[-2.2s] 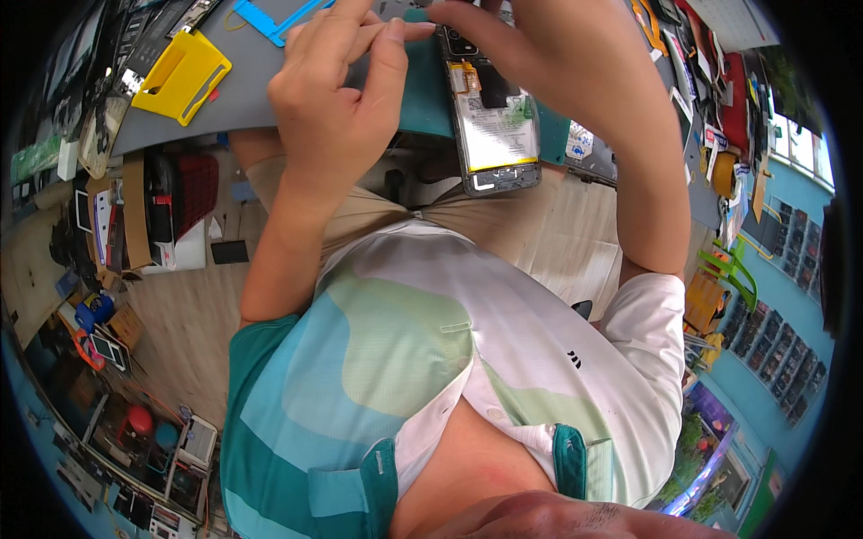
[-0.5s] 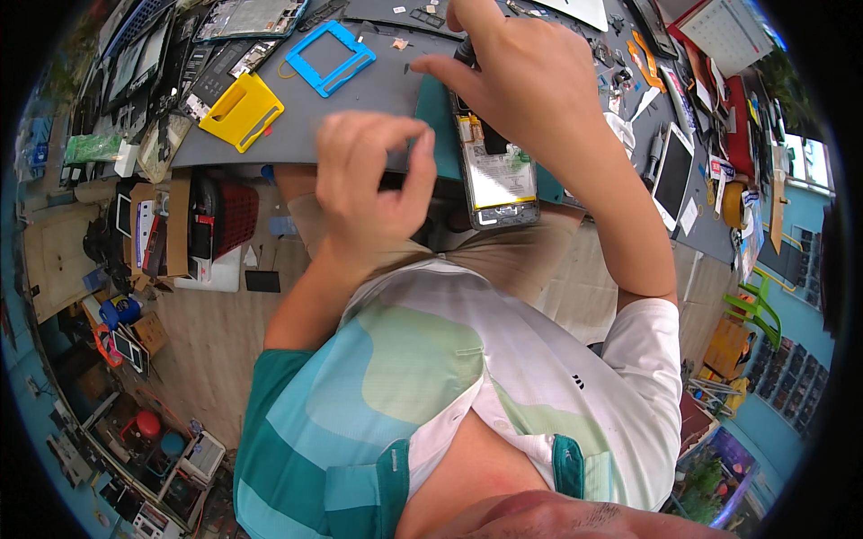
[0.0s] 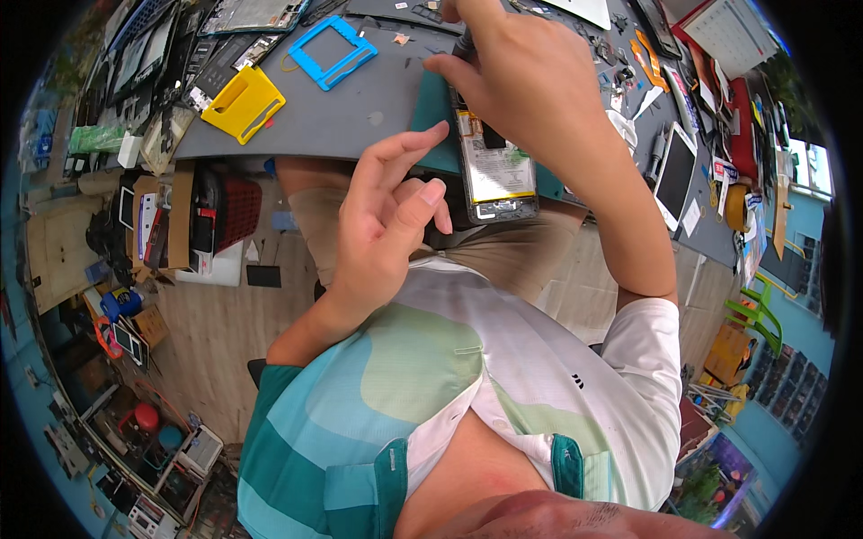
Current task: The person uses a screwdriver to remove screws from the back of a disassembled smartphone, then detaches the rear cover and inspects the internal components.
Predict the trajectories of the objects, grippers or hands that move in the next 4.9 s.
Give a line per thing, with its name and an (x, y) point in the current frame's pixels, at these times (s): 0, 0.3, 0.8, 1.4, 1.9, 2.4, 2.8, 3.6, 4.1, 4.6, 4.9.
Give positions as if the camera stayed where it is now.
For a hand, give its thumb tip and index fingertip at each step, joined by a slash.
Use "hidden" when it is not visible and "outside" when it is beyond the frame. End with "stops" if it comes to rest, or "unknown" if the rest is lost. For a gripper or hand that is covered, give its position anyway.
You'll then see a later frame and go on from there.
black smartphone with exposed battery: (494, 143) (494, 143) (492, 140) (492, 140) (494, 136) (492, 139) (490, 143) (493, 139) (493, 142) (493, 141) (537, 119)
gray precision screwdriver: (465, 46) (587, 78) (561, 191) (564, 192) (564, 191) (563, 191) (563, 190) (562, 189) (561, 188) (573, 214) (581, 231)
left hand: (428, 184)/(429, 136) (425, 186)/(431, 130) (419, 200)/(419, 121) (423, 210)/(420, 123) (424, 213)/(423, 124) (431, 214)/(423, 125) unknown
right hand: (456, 60)/(475, 20) (574, 95)/(557, 68) (553, 199)/(532, 141) (555, 202)/(531, 142) unknown

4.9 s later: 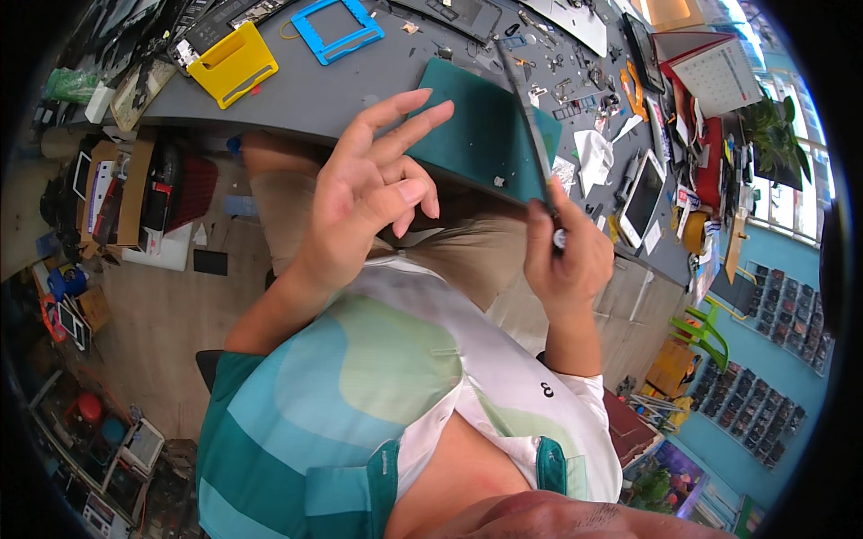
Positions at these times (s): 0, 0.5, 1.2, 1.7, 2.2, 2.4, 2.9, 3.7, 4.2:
black smartphone with exposed battery: (530, 128) (559, 128) (546, 138) (526, 135) (517, 142) (516, 142) (514, 141) (515, 140) (480, 146)
gray precision screwdriver: (558, 239) (592, 233) (556, 240) (535, 243) hidden hidden hidden hidden hidden
left hand: (410, 184)/(417, 96) (448, 173)/(460, 110) (548, 102)/(560, 58) (537, 108)/(540, 40) (521, 106)/(518, 22) (521, 108)/(516, 22) (528, 107)/(514, 22) (519, 109)/(518, 20) unknown
right hand: (532, 203)/(554, 181) (566, 199)/(571, 205) (535, 207)/(557, 193) (513, 220)/(542, 189) (499, 238)/(532, 196) (501, 239)/(531, 199) (497, 245)/(526, 201) stops

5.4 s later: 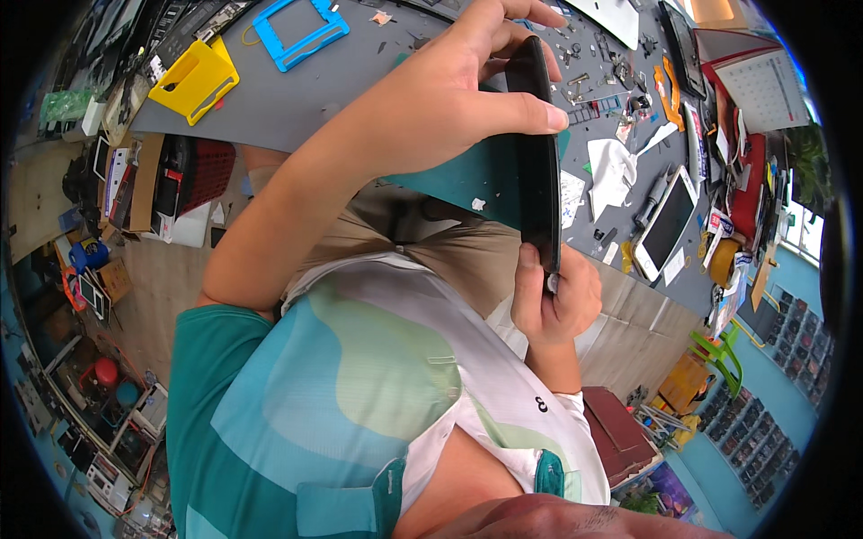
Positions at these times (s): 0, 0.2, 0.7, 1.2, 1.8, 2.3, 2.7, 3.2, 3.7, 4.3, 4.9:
black smartphone with exposed battery: (538, 155) (542, 156) (540, 157) (536, 156) (535, 155) (548, 152) (532, 114) (494, 106) (507, 122) (509, 125) (497, 126)
gray precision screwdriver: (553, 282) (553, 281) (545, 282) (543, 281) (546, 277) (572, 277) (596, 276) (630, 275) (656, 169) (626, 170) (625, 163)
left hand: (559, 128)/(561, 27) (560, 126)/(561, 29) (563, 121)/(558, 24) (549, 118)/(545, 23) (551, 118)/(547, 26) (566, 118)/(553, 4) (519, 43)/(557, 26) (466, 25)/(575, 58) (473, 43)/(574, 114) (480, 56)/(573, 114) (467, 55)/(556, 100)
right hand: (519, 247)/(546, 223) (524, 246)/(547, 221) (510, 240)/(540, 220) (507, 242)/(539, 217) (500, 241)/(544, 211) (520, 219)/(560, 199) (490, 208)/(544, 173) (666, 239)/(660, 185) (694, 173)/(686, 146) (628, 159)/(646, 150) (607, 159)/(633, 129)

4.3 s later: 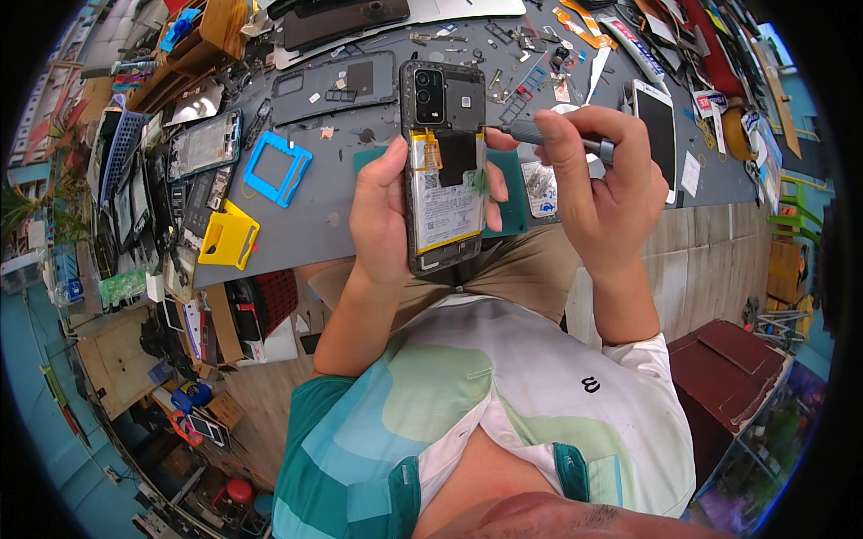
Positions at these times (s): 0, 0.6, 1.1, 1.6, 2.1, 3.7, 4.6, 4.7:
black smartphone with exposed battery: (445, 167) (441, 172) (427, 182) (426, 181) (420, 181) (428, 186) stops
gray precision screwdriver: (553, 137) (547, 133) (518, 142) (519, 145) (530, 156) (503, 137) stops
left hand: (391, 135)/(489, 122) (384, 138)/(474, 119) (380, 150)/(452, 128) (379, 149)/(452, 130) (372, 144)/(447, 118) (376, 148)/(458, 139) (379, 146)/(464, 145) (378, 146)/(464, 144)
right hand: (547, 128)/(560, 107) (531, 141)/(532, 102) (506, 162)/(508, 113) (509, 160)/(515, 112) (523, 171)/(524, 123) (488, 160)/(483, 101) (498, 155)/(498, 104) (499, 154)/(501, 102)

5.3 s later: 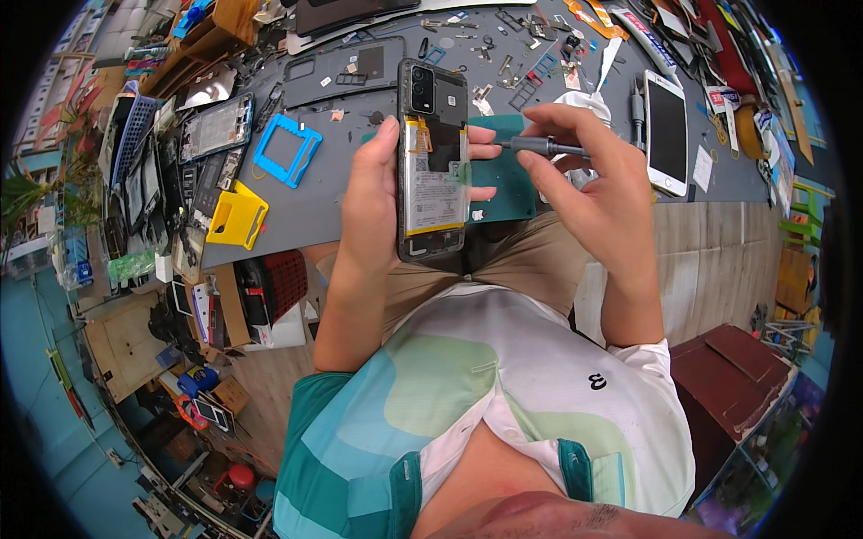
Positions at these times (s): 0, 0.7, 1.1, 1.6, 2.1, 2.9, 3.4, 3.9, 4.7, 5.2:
black smartphone with exposed battery: (434, 160) (462, 150) (460, 159) (428, 165) (430, 161) (428, 162) (417, 159) (434, 168) (426, 174) (437, 185)
gray precision screwdriver: (542, 146) (555, 110) (547, 113) (500, 127) (496, 111) (493, 113) (534, 131) (545, 152) (474, 81) (482, 77)
left hand: (381, 115)/(467, 111) (486, 163)/(422, 72) (478, 169)/(423, 73) (405, 141)/(464, 144) (393, 133)/(466, 143) (385, 130)/(466, 146) (376, 124)/(458, 117) (402, 126)/(463, 118) (364, 141)/(428, 115) (434, 192)/(439, 84)
right hand: (535, 158)/(535, 115) (543, 117)/(551, 86) (541, 118)/(546, 90) (484, 137)/(492, 109) (485, 134)/(474, 60) (478, 135)/(480, 60) (526, 147)/(526, 89) (542, 163)/(539, 127) (467, 180)/(464, 134) (471, 161)/(472, 140)

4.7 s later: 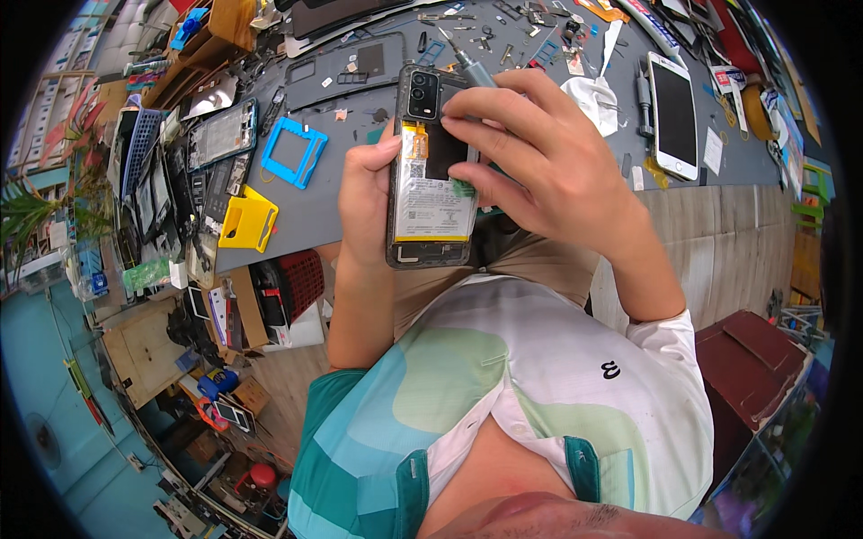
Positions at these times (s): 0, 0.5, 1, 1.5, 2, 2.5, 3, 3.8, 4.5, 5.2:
black smartphone with exposed battery: (433, 168) (445, 179) (453, 178) (460, 176) (466, 179) (466, 179) (471, 175) (467, 172) (444, 178) (436, 197)
gray precision screwdriver: (475, 73) (482, 68) (512, 48) (490, 70) (468, 78) (466, 75) hidden hidden (548, 86) (535, 103)
left hand: (369, 139)/(432, 109) (441, 187)/(441, 77) (443, 131)/(448, 90) (447, 135)/(448, 77) (455, 145)/(451, 80) (457, 136)/(457, 78) (464, 128)/(461, 77) (429, 112)/(462, 71) (375, 117)/(434, 73) (391, 129)/(446, 89)
right hand: (474, 173)/(468, 126) (477, 153)/(477, 132) (506, 148)/(485, 105) (501, 135)/(460, 93) (478, 150)/(484, 107) (485, 147)/(470, 90) (486, 138)/(458, 85) (525, 125)/(478, 60) (545, 77)/(534, 52) (508, 112)/(514, 82)

